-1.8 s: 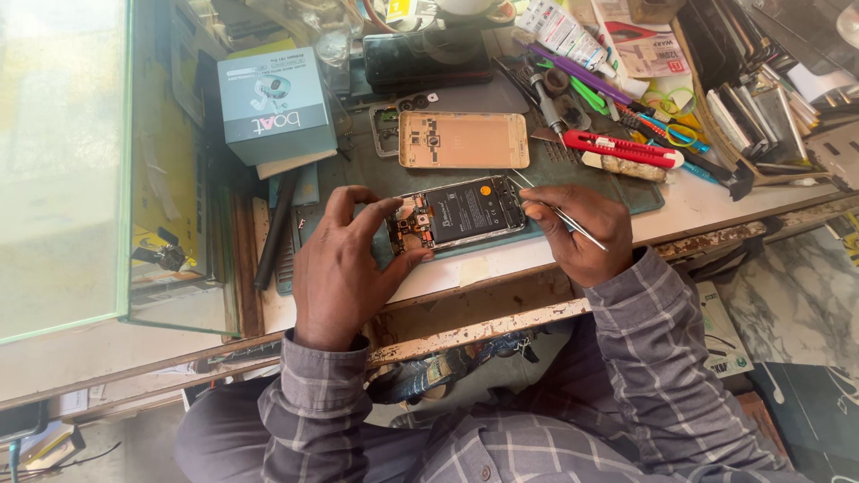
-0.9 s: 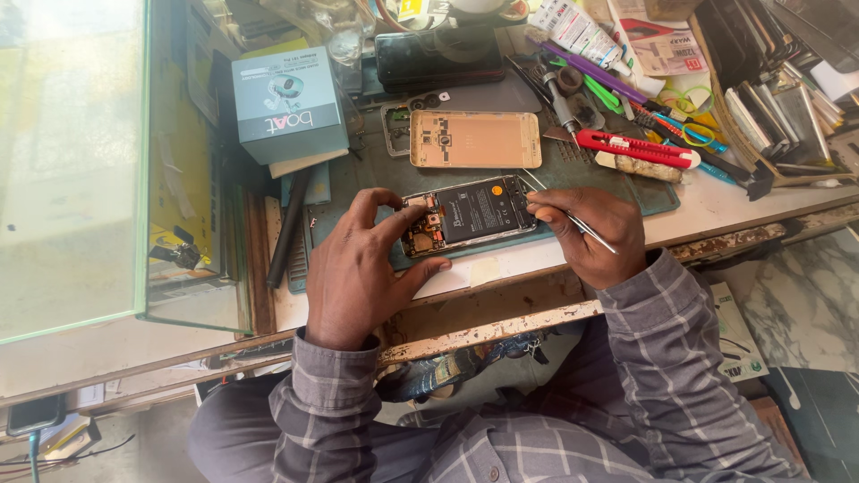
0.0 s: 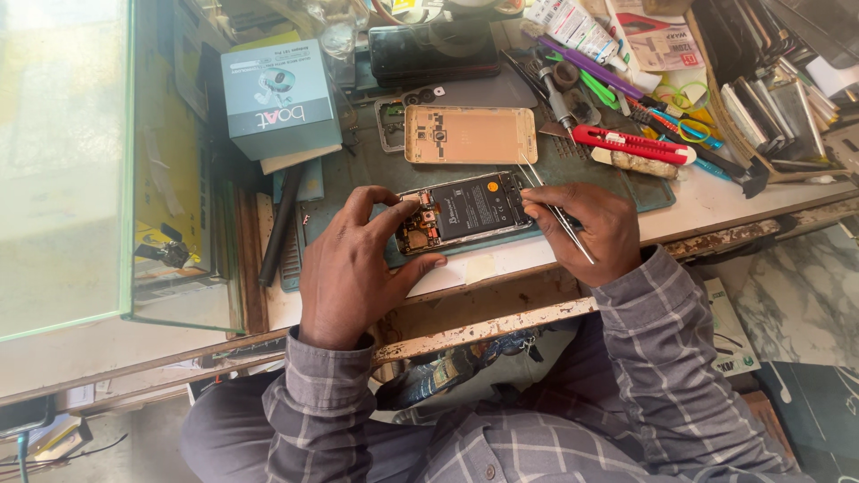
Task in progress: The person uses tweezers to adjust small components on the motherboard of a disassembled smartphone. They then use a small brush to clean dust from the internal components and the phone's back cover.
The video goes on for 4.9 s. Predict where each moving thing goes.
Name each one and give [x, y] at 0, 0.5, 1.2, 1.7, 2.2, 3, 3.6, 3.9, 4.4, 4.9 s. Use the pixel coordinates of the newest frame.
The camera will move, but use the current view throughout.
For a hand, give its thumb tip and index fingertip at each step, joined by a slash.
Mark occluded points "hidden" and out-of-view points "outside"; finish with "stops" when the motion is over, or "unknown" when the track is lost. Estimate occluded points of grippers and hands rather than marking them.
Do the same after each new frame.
metal tweezers: [558, 215] [555, 215] [528, 239] [520, 236] stops
right hand: [530, 210]/[531, 191] [527, 211]/[528, 194] [511, 271]/[502, 230] [505, 266]/[491, 223] [511, 270]/[497, 222] [505, 270]/[493, 221] [508, 272]/[494, 222] [507, 270]/[494, 222] [503, 267]/[494, 219] [504, 261]/[497, 220]

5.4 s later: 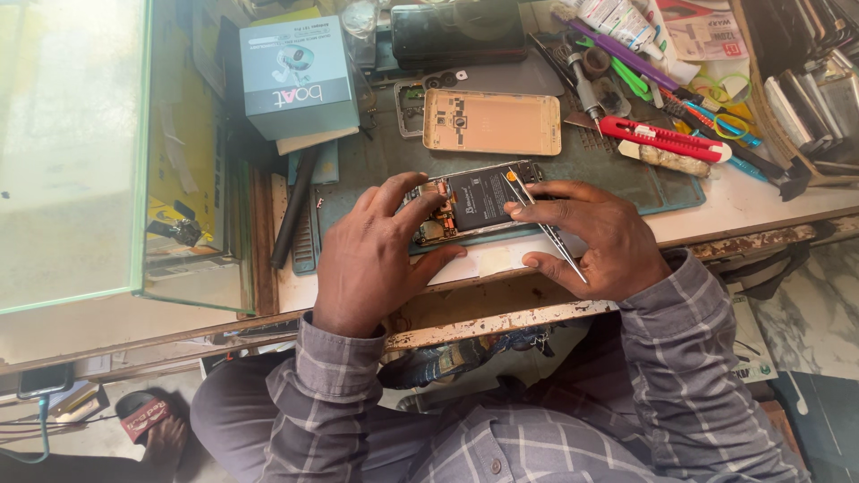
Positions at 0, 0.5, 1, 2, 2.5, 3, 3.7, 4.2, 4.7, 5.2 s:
metal tweezers: [546, 227] [545, 228] [546, 228] [605, 204] [549, 219] [547, 217] [552, 214] [556, 217] [598, 198] [612, 205]
left hand: [461, 254]/[437, 194] [464, 252]/[437, 197] [459, 252]/[425, 185] [457, 242]/[396, 161] [446, 244]/[404, 163] [448, 242]/[405, 167] [449, 243]/[408, 168] [450, 242]/[408, 171] [448, 243]/[409, 173] [441, 236]/[412, 177]
right hand: [525, 262]/[518, 213] [525, 263]/[517, 214] [524, 262]/[518, 214] [600, 199]/[573, 177] [533, 227]/[517, 201] [528, 238]/[518, 202] [528, 228]/[521, 196] [534, 221]/[530, 198] [574, 190]/[575, 166] [581, 202]/[583, 183]

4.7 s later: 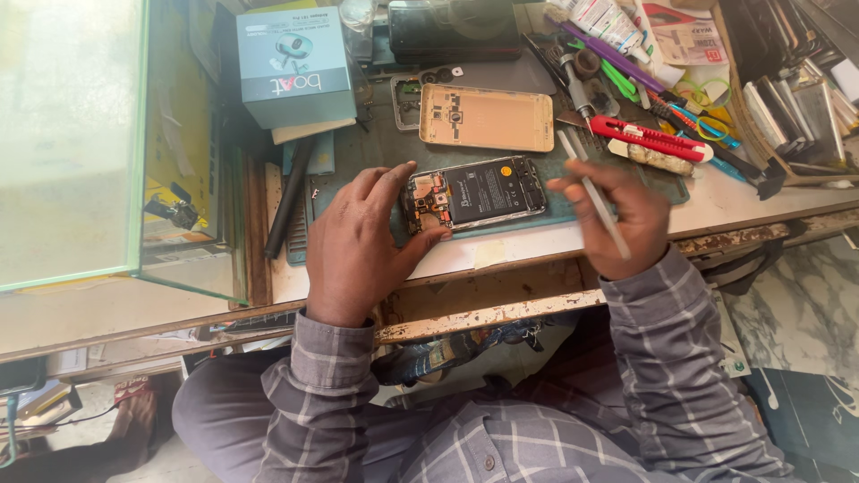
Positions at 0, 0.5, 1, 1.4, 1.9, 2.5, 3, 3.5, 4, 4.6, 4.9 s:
metal tweezers: [593, 195] [607, 201] [561, 238] [578, 242] [537, 254] [534, 257] [536, 258] [534, 257] [520, 257] stops
left hand: [446, 237]/[408, 165] [439, 229]/[412, 169] [438, 228]/[411, 166] [437, 224]/[413, 165] [439, 230]/[413, 167] [438, 231]/[413, 169] [438, 233]/[413, 171] [434, 226]/[411, 172] [426, 221]/[411, 170] stops
right hand: [570, 186]/[571, 162] [577, 198]/[578, 179] [531, 239]/[528, 218] [540, 243]/[538, 221] [501, 246]/[501, 232] [498, 251]/[499, 237] [497, 249]/[502, 237] [497, 254]/[498, 238] [486, 256]/[488, 238] stops

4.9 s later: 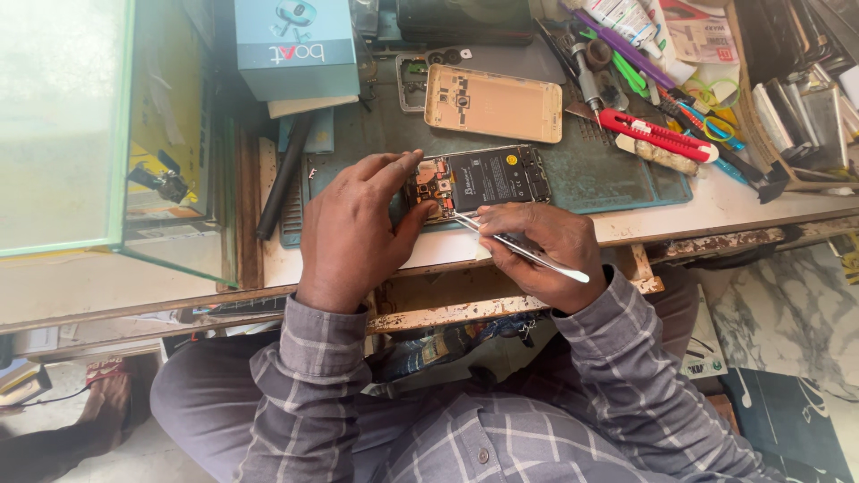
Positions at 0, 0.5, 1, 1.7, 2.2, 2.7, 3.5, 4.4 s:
metal tweezers: [521, 248] [503, 255] [506, 253] [507, 252] [506, 254] [506, 254] [505, 249] [487, 255]
left hand: [428, 204]/[416, 150] [428, 205]/[414, 152] [426, 206]/[414, 154] [427, 205]/[413, 156] [428, 205]/[414, 155] [427, 205]/[415, 156] [398, 186]/[411, 151] [397, 188]/[409, 152]
right hand: [485, 242]/[491, 227] [468, 247]/[470, 229] [468, 245]/[472, 229] [470, 245]/[475, 231] [468, 244]/[474, 230] [469, 246]/[474, 230] [467, 247]/[472, 226] [448, 247]/[449, 231]

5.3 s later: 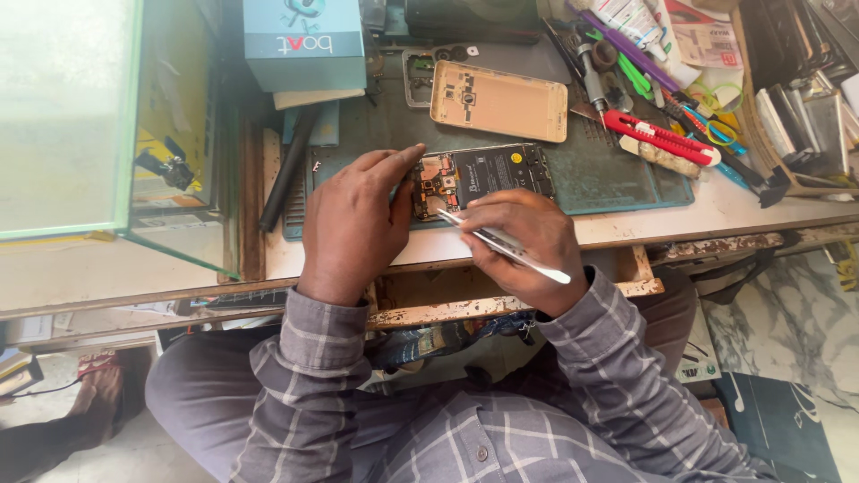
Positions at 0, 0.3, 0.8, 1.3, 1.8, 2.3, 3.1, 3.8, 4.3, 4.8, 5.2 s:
metal tweezers: [503, 247] [504, 245] [520, 241] [516, 241] [518, 241] [522, 242] stops
right hand: [462, 236]/[466, 221] [468, 238]/[471, 221] [480, 229]/[485, 217] [478, 231]/[483, 216] [479, 229]/[485, 217] stops

